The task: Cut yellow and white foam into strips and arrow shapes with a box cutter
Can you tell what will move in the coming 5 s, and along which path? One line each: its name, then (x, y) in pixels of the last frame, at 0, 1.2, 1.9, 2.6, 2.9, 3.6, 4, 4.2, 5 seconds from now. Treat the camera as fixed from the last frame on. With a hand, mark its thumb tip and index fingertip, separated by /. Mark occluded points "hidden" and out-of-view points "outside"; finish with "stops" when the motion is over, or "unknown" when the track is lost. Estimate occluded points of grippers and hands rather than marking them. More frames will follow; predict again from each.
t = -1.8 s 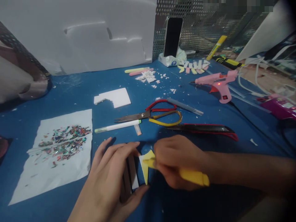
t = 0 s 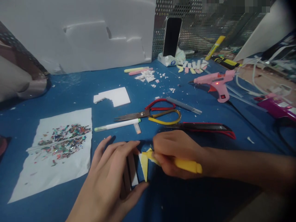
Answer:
yellow marker: (175, 162) (174, 167) (177, 162) (180, 178) (178, 164) (179, 169) (181, 182) (178, 162) (180, 178)
right hand: (157, 165)/(170, 171) (157, 164)/(170, 170) (159, 159)/(171, 166) (163, 168)/(175, 175) (162, 166)/(174, 174) (165, 168)/(176, 175) (164, 171)/(176, 177) (162, 167)/(173, 174) (162, 165)/(173, 171)

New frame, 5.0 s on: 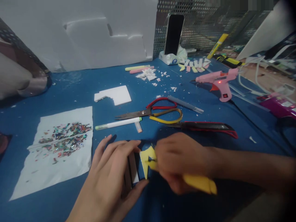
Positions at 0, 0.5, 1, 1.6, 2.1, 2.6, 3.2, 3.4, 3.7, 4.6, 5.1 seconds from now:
yellow marker: (181, 177) (182, 166) (185, 162) (186, 150) (181, 151) (178, 155) (188, 148) (187, 154) (185, 149) (185, 166) (187, 169)
yellow notched foam piece: (146, 158) (146, 158) (148, 156) (148, 157) (148, 164) (150, 169) (148, 169) stops
left hand: (138, 172)/(139, 146) (139, 174)/(138, 146) (134, 167)/(139, 146) (137, 171)/(138, 144) (137, 170)/(139, 142) (138, 172)/(140, 143) (139, 171)/(137, 140) (140, 170)/(136, 139) (140, 173)/(136, 140) (139, 171)/(137, 143) (139, 170)/(138, 141)
right hand: (162, 164)/(174, 169) (164, 156)/(175, 164) (168, 157)/(178, 165) (167, 144)/(177, 153) (161, 148)/(174, 153) (160, 154)/(169, 159) (170, 143)/(177, 153) (168, 148)/(177, 155) (167, 146)/(176, 153) (167, 170)/(181, 168) (167, 176)/(183, 170)

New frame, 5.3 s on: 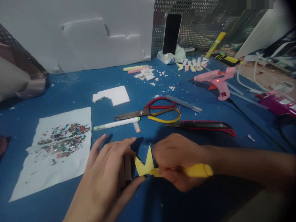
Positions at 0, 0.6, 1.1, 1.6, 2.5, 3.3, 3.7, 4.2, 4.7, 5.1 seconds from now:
yellow marker: (181, 171) (189, 193) (188, 192) (189, 190) (181, 163) (180, 157) (178, 159) (178, 157) (178, 152) (176, 152)
right hand: (162, 176)/(176, 173) (167, 199)/(178, 190) (166, 197)/(178, 189) (168, 187)/(176, 187) (161, 164)/(176, 166) (160, 159)/(175, 163) (157, 158)/(173, 160) (158, 152)/(173, 158) (159, 154)/(176, 157) (158, 151)/(173, 153)

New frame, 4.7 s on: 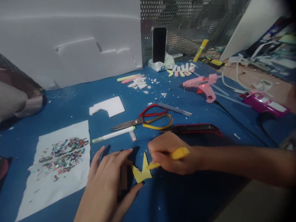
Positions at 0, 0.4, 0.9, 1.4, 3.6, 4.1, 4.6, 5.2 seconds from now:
yellow marker: (168, 159) (166, 160) (168, 140) (174, 135) (178, 143) (177, 147) (166, 158) (156, 153)
left hand: (136, 178)/(133, 152) (137, 178)/(133, 152) (136, 180)/(135, 156) (130, 174)/(134, 144) unknown
right hand: (152, 163)/(167, 163) (150, 160)/(165, 160) (157, 134)/(162, 146) (165, 123)/(164, 139) (175, 128)/(167, 141) (171, 136)/(163, 147) (156, 193)/(149, 166) (152, 179)/(143, 162)

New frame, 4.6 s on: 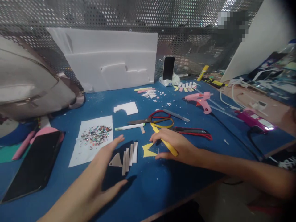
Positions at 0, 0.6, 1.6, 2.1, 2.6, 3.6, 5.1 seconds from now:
yellow marker: (165, 140) (158, 140) (158, 141) (155, 137) (156, 139) (157, 143) (155, 139)
white foam strip: (135, 152) (135, 152) (141, 154) (142, 158) stops
left hand: (119, 179)/(119, 144) (134, 165)/(135, 131) (149, 183)/(148, 165) (142, 173)/(145, 161) unknown
right hand: (156, 159)/(153, 144) (154, 157)/(149, 144) (153, 133)/(153, 144) (149, 134)/(156, 139) (148, 137)/(156, 141) (150, 141)/(155, 147) (147, 139)/(155, 143)

